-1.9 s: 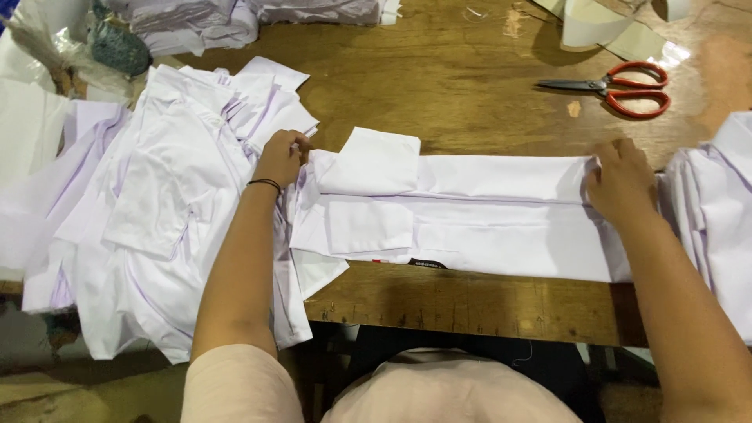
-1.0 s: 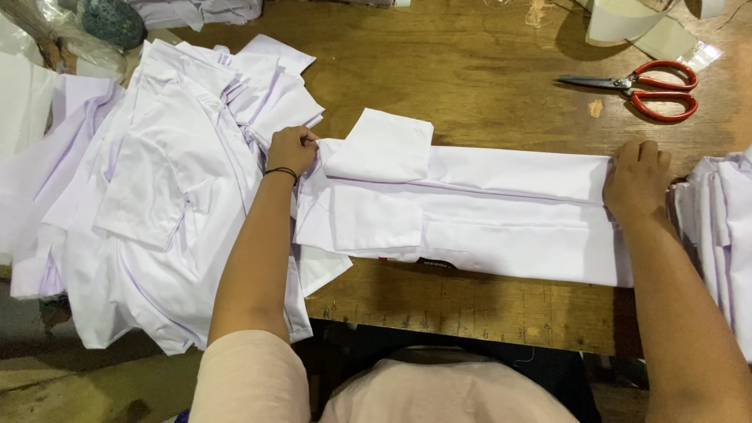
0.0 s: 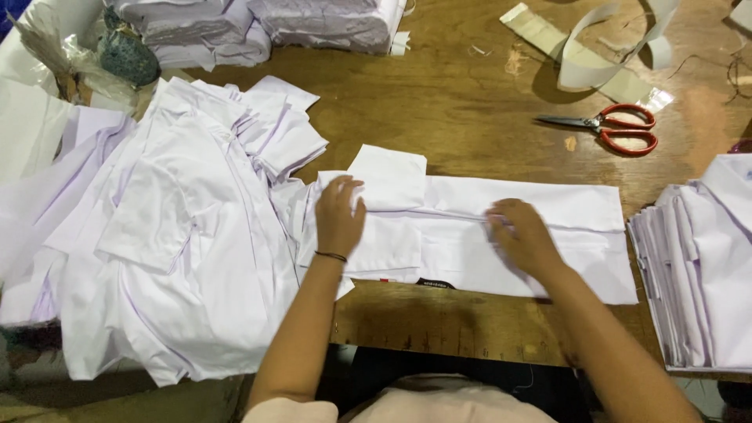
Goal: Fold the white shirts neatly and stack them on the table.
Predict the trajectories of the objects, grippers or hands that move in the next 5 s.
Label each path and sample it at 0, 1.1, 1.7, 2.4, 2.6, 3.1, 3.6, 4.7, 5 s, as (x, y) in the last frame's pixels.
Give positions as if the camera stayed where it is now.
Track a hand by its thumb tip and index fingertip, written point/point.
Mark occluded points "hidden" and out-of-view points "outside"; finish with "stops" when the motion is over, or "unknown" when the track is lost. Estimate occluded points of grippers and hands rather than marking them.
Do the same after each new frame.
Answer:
white short-sleeved shirt: (468, 230) (451, 235) (452, 233) (455, 235) (462, 234) (467, 235) (468, 232) (465, 231) (461, 236)
left hand: (359, 201)/(362, 184) (343, 226)/(357, 206) (350, 258)/(363, 247) (358, 205)/(335, 196) (377, 218)/(382, 200) (380, 220)/(376, 199) (381, 220)/(374, 198) (390, 200)/(379, 178) (390, 200)/(379, 177)
right hand: (492, 221)/(487, 213) (410, 260)/(401, 248) (423, 260)/(411, 242) (388, 225)/(388, 208) (370, 246)/(378, 220) (466, 225)/(486, 198) (542, 215)/(573, 198) (543, 210)/(565, 187) (504, 195)/(523, 177)

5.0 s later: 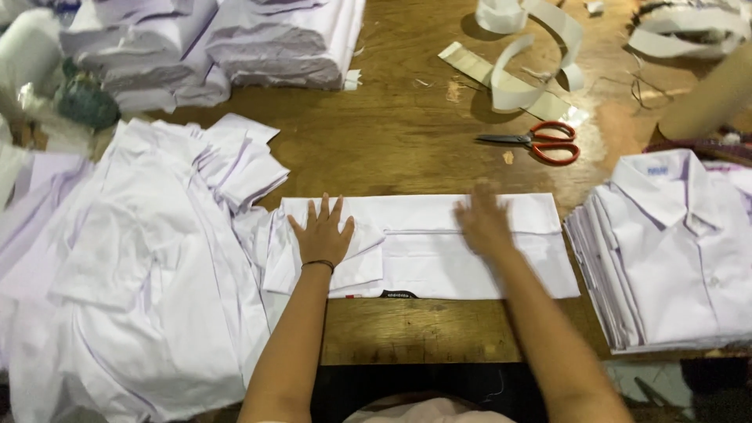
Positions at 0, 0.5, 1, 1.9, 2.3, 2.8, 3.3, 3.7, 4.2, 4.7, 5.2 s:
left hand: (351, 218)/(340, 198) (351, 217)/(339, 198) (351, 217)/(339, 198) (373, 203)/(364, 187) (387, 231)/(375, 209) (388, 229)/(376, 209) (379, 225)/(376, 211) stops
right hand: (456, 205)/(471, 188) (390, 223)/(400, 199) (477, 221)/(497, 198) (476, 218)/(494, 197) (476, 218)/(495, 197) (402, 239)/(414, 210) (432, 234)/(443, 208) (505, 229)/(521, 207) (537, 250)/(555, 228) (544, 233)/(555, 210) (551, 228)/(557, 223)

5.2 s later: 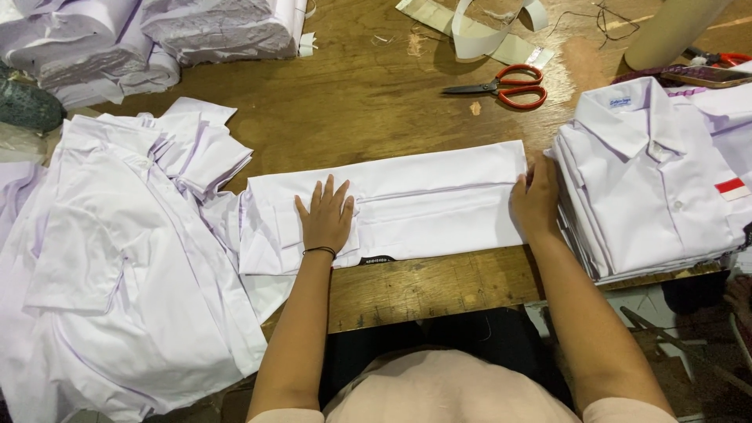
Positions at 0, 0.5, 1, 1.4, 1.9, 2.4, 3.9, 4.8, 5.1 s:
white short-sleeved shirt: (388, 209) (390, 210) (396, 206) (396, 207) (396, 210) (396, 209) (380, 236) stops
left hand: (351, 197)/(347, 184) (352, 197)/(348, 183) (353, 196)/(349, 182) (353, 196)/(348, 182) (257, 265)/(245, 248) (251, 260)/(242, 256) (479, 232)/(471, 201) (471, 232)/(469, 205) (472, 233)/(469, 206)
right hand: (522, 175)/(527, 169) (503, 184)/(507, 165) (373, 219)/(376, 189) (478, 195)/(489, 168) (520, 220)/(532, 199) (538, 235)/(542, 224) (506, 193)/(519, 204) (527, 186)/(499, 182) (531, 195)/(506, 184)

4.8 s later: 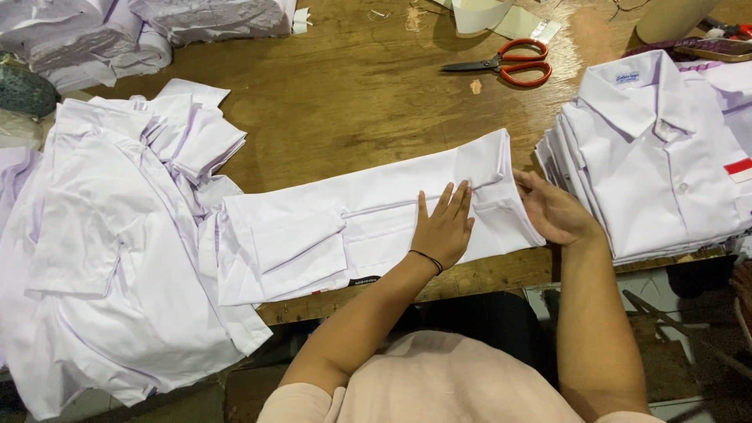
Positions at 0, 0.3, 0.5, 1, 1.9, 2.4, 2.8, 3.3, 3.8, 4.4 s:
white short-sleeved shirt: (378, 223) (377, 223) (378, 222) (378, 222) (356, 227) stops
left hand: (471, 218)/(470, 190) (472, 219)/(470, 191) (471, 215)/(467, 188) (488, 206)/(485, 178) (459, 124)/(459, 145) (455, 153)/(466, 138) (463, 151)/(471, 144) (470, 151)/(458, 149) (468, 150)/(461, 141) (459, 208)/(451, 197)
right hand: (531, 170)/(502, 166) (534, 179)/(509, 168) (541, 162)/(507, 160) (539, 154)/(502, 145) (460, 190)/(464, 154) (433, 234)/(444, 195) (441, 250)/(442, 218) (478, 226)/(484, 208) (470, 235)/(477, 213) (472, 206)/(476, 183)

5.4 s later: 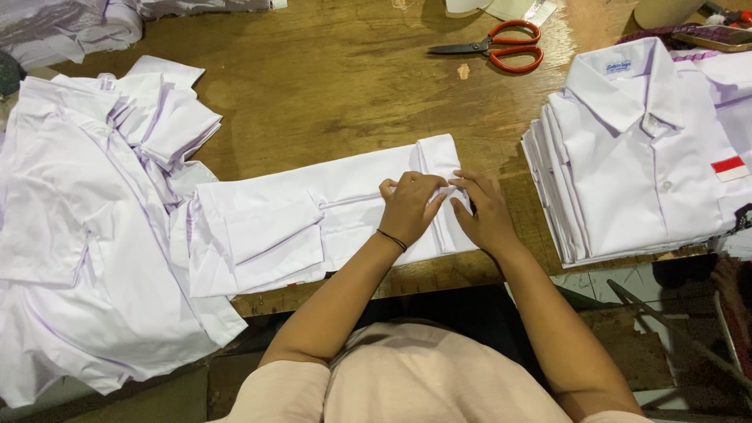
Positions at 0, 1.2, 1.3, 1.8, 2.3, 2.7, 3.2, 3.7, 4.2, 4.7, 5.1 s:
left hand: (443, 195)/(445, 185) (458, 135)/(447, 130) (456, 135)/(446, 133) (450, 176)/(447, 170) (448, 194)/(446, 180) (453, 190)/(453, 185) (432, 183)/(432, 172) (443, 211)/(439, 183) (449, 218)/(440, 185) stops
right hand: (455, 202)/(450, 184) (443, 215)/(449, 186) (442, 217)/(448, 186) (441, 216)/(457, 182) (442, 216)/(461, 181) (443, 217)/(459, 182) (440, 218)/(444, 189) (437, 200)/(438, 169) (412, 177)/(423, 144) (429, 209)/(440, 171) (439, 258)/(457, 210)

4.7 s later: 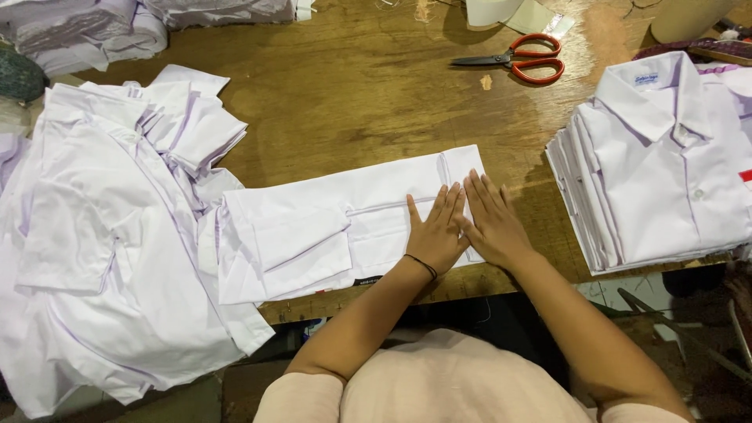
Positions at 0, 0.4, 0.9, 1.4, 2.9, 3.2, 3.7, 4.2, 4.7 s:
white short-sleeved shirt: (350, 226) (352, 225) (354, 227) (349, 226) (338, 230) (322, 231) (310, 226) (286, 231) (280, 236)
left hand: (472, 229)/(463, 192) (472, 226)/(462, 192) (474, 222)/(462, 189) (496, 183)/(481, 147) (451, 193)/(454, 200) (390, 212)/(406, 190) (280, 238)/(293, 202) (230, 249)/(244, 219) (220, 261)/(243, 226)
right hand: (455, 219)/(464, 181) (465, 267)/(481, 220) (489, 298)/(498, 255) (460, 258)/(479, 219) (501, 272)/(497, 267) (469, 270)/(467, 257) (416, 281)/(407, 256) (370, 291)/(358, 266) (361, 280)/(351, 264)

